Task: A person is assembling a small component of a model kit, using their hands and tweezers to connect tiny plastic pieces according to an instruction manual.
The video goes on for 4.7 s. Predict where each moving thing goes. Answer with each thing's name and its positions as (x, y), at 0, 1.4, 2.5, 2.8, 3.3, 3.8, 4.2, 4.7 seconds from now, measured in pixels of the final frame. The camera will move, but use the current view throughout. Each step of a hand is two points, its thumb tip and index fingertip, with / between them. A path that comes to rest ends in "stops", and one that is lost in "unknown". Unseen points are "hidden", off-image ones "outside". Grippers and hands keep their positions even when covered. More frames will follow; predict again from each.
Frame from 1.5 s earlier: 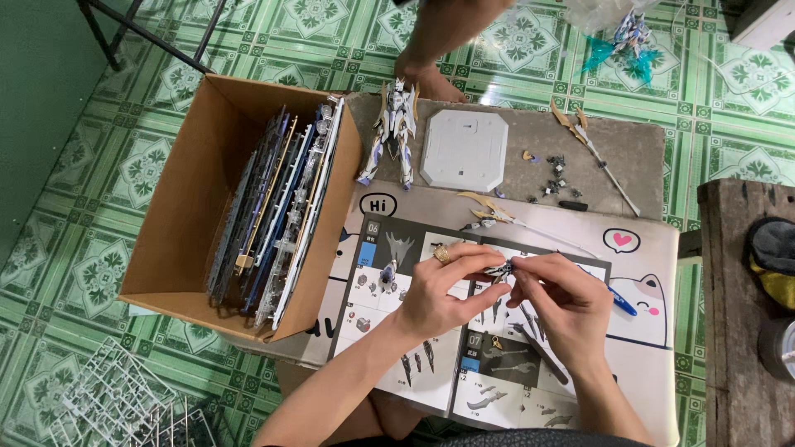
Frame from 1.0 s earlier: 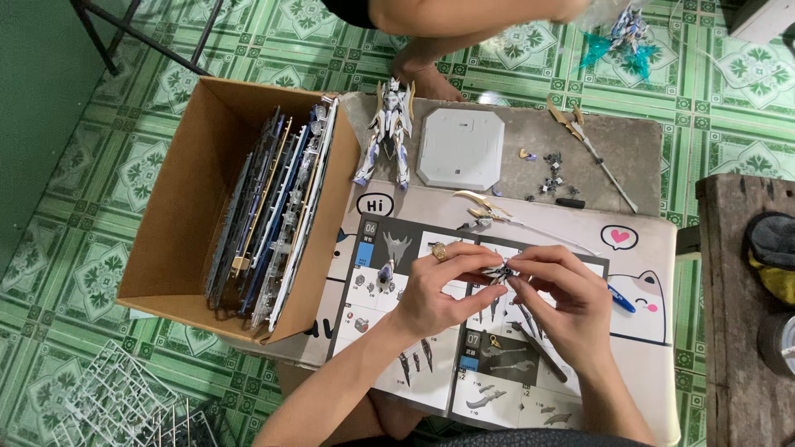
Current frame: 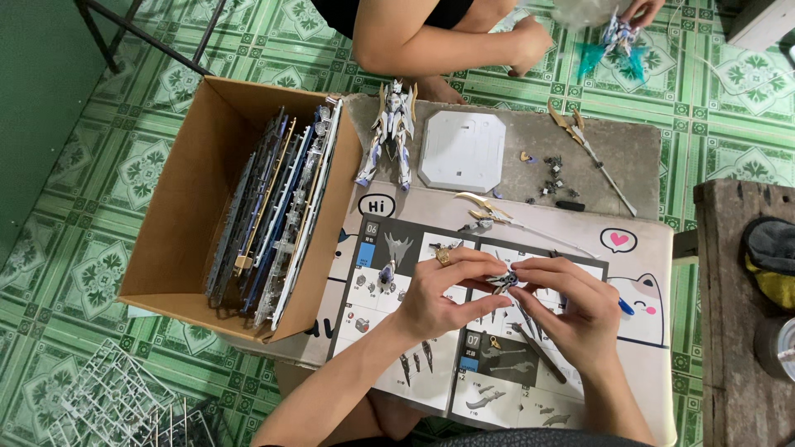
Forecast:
left hand: (509, 304)/(502, 270) (509, 304)/(507, 273) (494, 279)/(509, 277) (502, 289)/(512, 272) (498, 284)/(502, 258) (499, 285)/(503, 267) stops
right hand: (512, 291)/(517, 280) (516, 292)/(520, 284) (518, 279)/(502, 273) (515, 280)/(509, 266) (527, 280)/(514, 257) (523, 284)/(509, 270) (521, 289)/(512, 274) (541, 283)/(539, 275)

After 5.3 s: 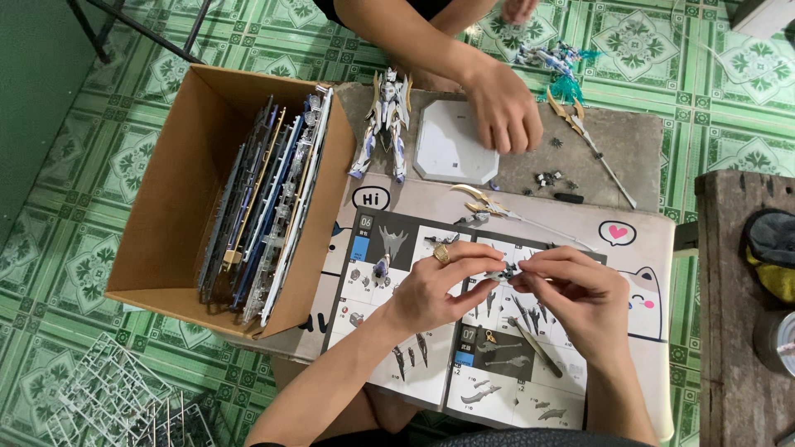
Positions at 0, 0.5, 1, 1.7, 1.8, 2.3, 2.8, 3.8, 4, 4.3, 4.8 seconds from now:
right hand: (524, 276)/(520, 265) (517, 277)/(511, 271) (512, 287)/(509, 269) (512, 292)/(512, 278) (512, 293)/(512, 278) (512, 293)/(514, 280) (513, 284)/(508, 261) (511, 278)/(503, 264) (507, 278)/(502, 265) (516, 277)/(505, 262) (511, 285)/(509, 268)

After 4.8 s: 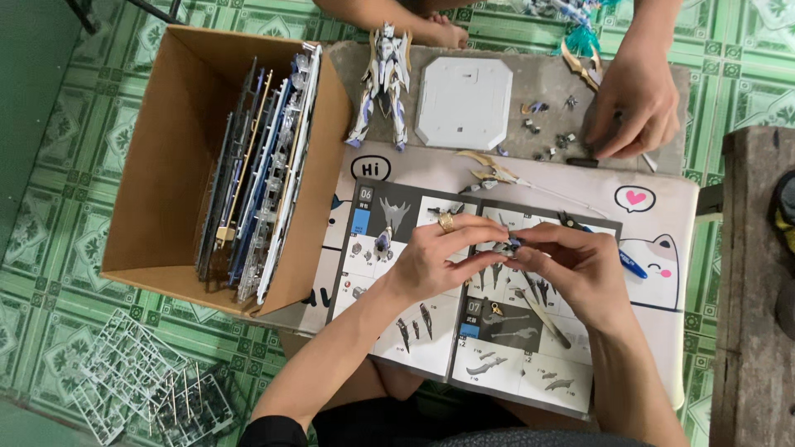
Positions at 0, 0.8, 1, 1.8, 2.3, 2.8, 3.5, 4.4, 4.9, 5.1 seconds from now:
small blue, white and grey model sub-assembly: (507, 246) (463, 197) (462, 207) (474, 217) (471, 208) (451, 197) (413, 272) (444, 239) (487, 236) (499, 234)
metal tweezers: (548, 320) (548, 320) (548, 320) (548, 320) (537, 317) (544, 309) (564, 313) stops
tiny grey-blue plastic piece: hidden hidden hidden hidden hidden hidden hidden (560, 153) (541, 218) (534, 223)
left hand: (503, 254)/(510, 237) (466, 215)/(469, 190) (467, 221)/(474, 203) (483, 229)/(487, 217) (475, 218)/(481, 204) (448, 203)/(452, 189) (412, 278)/(420, 265) (445, 242)/(456, 228) (482, 246)/(495, 221) (494, 251)/(504, 217)
right hand: (517, 257)/(515, 239) (688, 217)/(678, 217) (672, 240)/(670, 222) (604, 318)/(603, 303) (516, 347)/(510, 327) (546, 332)/(555, 315) (553, 227)/(553, 216) (563, 148)/(560, 153) (549, 212)/(538, 206) (538, 231)/(534, 212)

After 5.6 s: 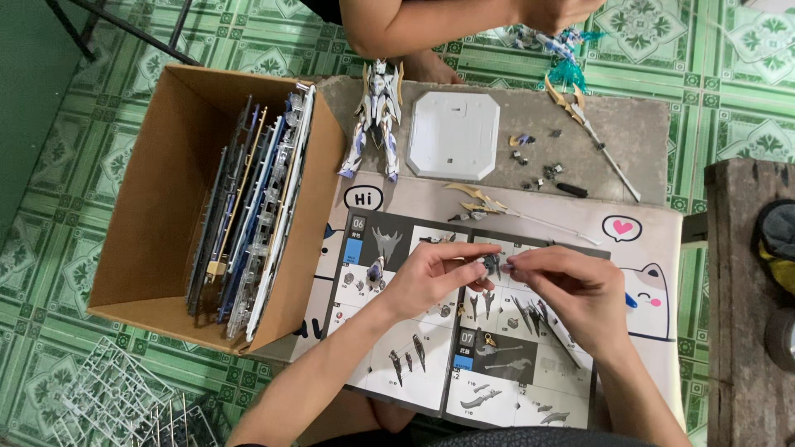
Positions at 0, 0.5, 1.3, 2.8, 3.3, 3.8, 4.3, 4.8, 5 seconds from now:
right hand: (517, 273)/(513, 263) (511, 278)/(497, 280) (503, 278)/(496, 269) (504, 284)/(497, 267) (506, 285)/(500, 268) (506, 282)/(500, 270) (504, 278)/(499, 271) (500, 276)/(499, 269) (497, 279)/(495, 270)

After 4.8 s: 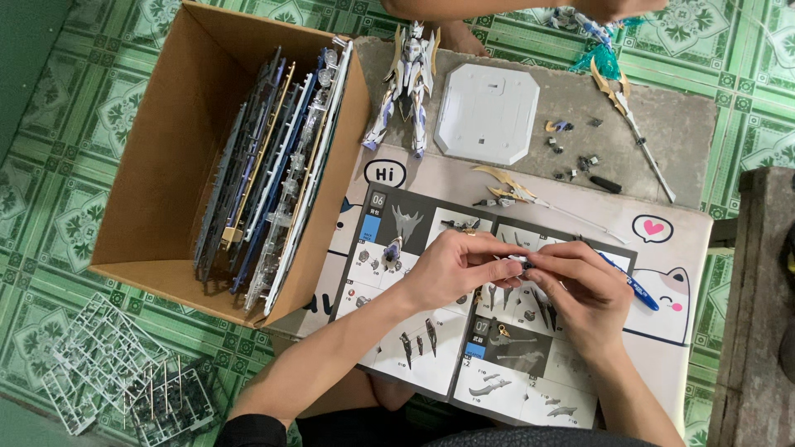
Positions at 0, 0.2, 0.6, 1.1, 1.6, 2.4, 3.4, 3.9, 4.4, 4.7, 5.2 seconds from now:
small blue, white and grey model sub-assembly: (518, 262) (519, 262) (514, 261) (517, 262) (517, 261) (518, 265) (533, 262) (528, 277) (534, 278) (533, 278) (527, 275)
left hand: (517, 270)/(526, 249) (517, 270)/(528, 249) (515, 274)/(524, 249) (517, 267)/(526, 245) (514, 269)/(522, 246) (516, 275)/(523, 249) (519, 276)/(535, 245) (528, 286)/(540, 266) (528, 291)/(537, 266) (525, 288)/(534, 266) (523, 284)/(531, 268)
right hand: (530, 268)/(532, 260) (527, 270)/(527, 262) (521, 276)/(521, 263) (527, 273)/(528, 257) (528, 270)/(531, 259) (528, 277)/(528, 270) (529, 275)/(537, 252) (527, 284)/(528, 266) (534, 285)/(532, 269) (531, 288)/(532, 268) (524, 282)/(529, 276)

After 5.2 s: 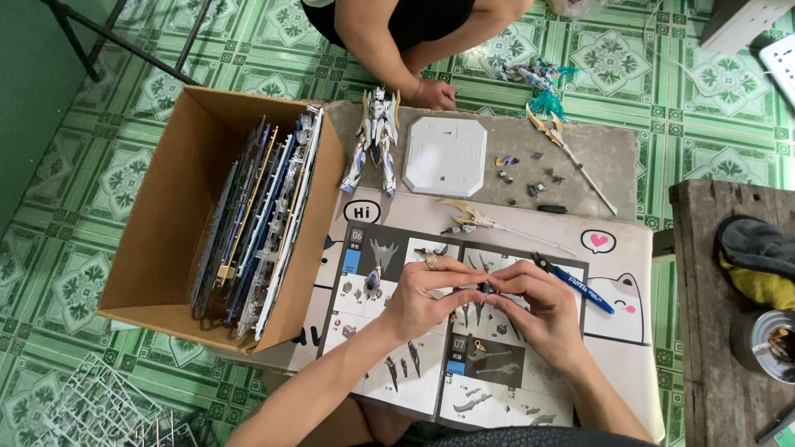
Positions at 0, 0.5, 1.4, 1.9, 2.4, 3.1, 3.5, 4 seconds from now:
small blue, white and grey model sub-assembly: (486, 287) (472, 273) (460, 261) (473, 276) (482, 278) (483, 279) (483, 276) (487, 285)
small blue armor piece: (508, 160) (508, 160) (506, 217) (505, 258) (507, 280) (507, 279) (510, 282) (495, 286)
left hand: (483, 295)/(487, 280) (471, 282)/(477, 262) (453, 269)/(463, 247) (470, 286)/(478, 265) (481, 294)/(487, 270) (481, 291)/(486, 269) (478, 291)/(484, 268) (483, 300)/(488, 273)
right hand: (485, 294)/(488, 288) (492, 276)/(491, 267) (514, 164)/(515, 158) (515, 267)/(504, 252) (508, 293)/(506, 281) (511, 286)/(508, 276) (512, 290)/(509, 278) (504, 294)/(502, 282)

